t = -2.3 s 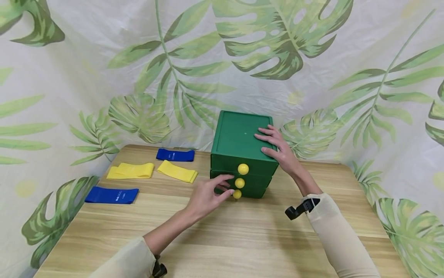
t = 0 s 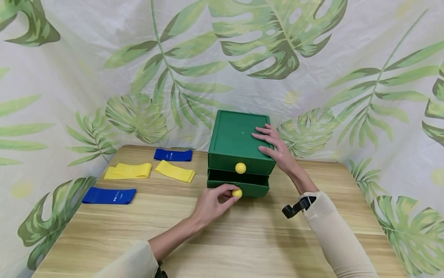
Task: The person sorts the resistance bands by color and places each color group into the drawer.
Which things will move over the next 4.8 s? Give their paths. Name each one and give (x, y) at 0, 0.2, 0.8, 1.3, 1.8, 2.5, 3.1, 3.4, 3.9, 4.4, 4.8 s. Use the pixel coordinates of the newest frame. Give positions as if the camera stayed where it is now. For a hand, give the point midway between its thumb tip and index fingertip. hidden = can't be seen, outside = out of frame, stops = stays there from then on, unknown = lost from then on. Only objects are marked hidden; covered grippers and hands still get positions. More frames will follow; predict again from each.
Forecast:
green drawer with yellow knob: (239, 189) (239, 192) (238, 203) (237, 208) stops
blue resistance band: (110, 196) (110, 196) (110, 196) (110, 196) (110, 196) (110, 196) (110, 196) (110, 196) (110, 196) (110, 196) (123, 193)
left hand: (230, 194) (231, 198) (229, 209) (229, 215) (219, 217) (181, 221) (156, 198) (146, 193) (133, 195) (129, 195) (130, 196)

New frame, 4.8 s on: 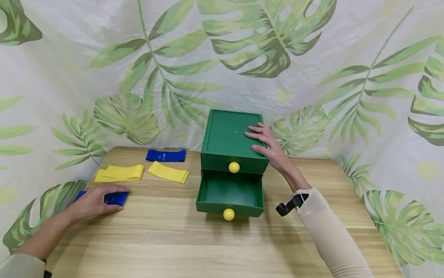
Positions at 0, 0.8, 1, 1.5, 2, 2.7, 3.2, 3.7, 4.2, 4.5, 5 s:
blue resistance band: (110, 198) (110, 198) (110, 197) (115, 197) (121, 196) (128, 204) (145, 197) (156, 188) (166, 184) (171, 181) (183, 181)
left hand: (122, 199) (120, 198) (120, 198) (125, 197) (130, 194) (141, 187) (147, 180) (152, 174) (160, 170) (165, 168) (179, 167)

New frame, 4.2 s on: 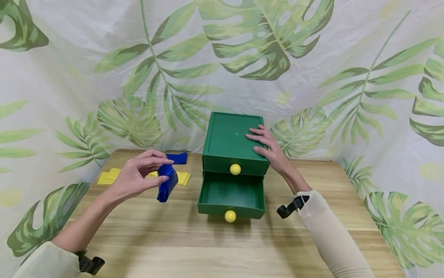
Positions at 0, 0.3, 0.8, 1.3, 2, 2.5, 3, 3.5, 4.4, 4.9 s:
blue resistance band: (168, 184) (174, 181) (187, 180) (204, 177) (224, 187) (228, 195) (228, 200) stops
left hand: (162, 172) (166, 170) (181, 168) (201, 167) (223, 187) (229, 196) (228, 197) (209, 187) (178, 161) (174, 157)

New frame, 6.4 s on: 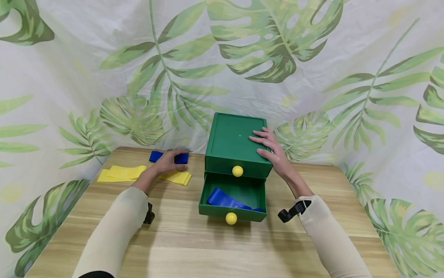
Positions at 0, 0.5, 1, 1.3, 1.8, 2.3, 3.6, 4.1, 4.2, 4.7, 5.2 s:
blue resistance band: (176, 158) (176, 157) (176, 158) (176, 157) (179, 156) (180, 154) (182, 149) (184, 149) (186, 150) (190, 151) (200, 163)
left hand: (180, 159) (179, 158) (178, 158) (178, 159) (178, 157) (177, 153) (177, 142) (179, 143) (180, 143) (185, 145) (196, 158)

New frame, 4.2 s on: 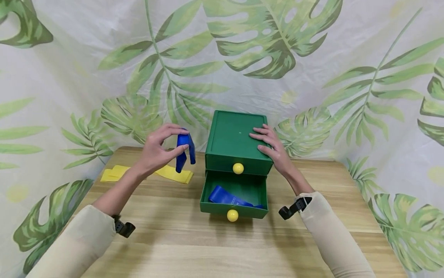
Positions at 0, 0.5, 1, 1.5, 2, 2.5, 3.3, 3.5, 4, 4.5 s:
blue resistance band: (185, 148) (188, 150) (198, 161) (210, 167) (225, 178) (233, 189) (231, 193) stops
left hand: (180, 142) (184, 144) (195, 156) (209, 164) (222, 175) (229, 188) (228, 192) (227, 192) (228, 202) (225, 217)

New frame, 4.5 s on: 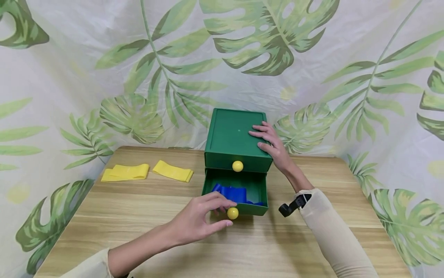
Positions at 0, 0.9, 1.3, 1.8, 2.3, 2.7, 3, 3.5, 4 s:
green drawer with yellow knob: (234, 208) (234, 208) (235, 208) (235, 204) (237, 194) (237, 186) (237, 181) stops
left hand: (225, 215) (222, 219) (226, 217) (226, 211) (228, 200) (227, 190) (227, 185) (227, 180) (227, 181)

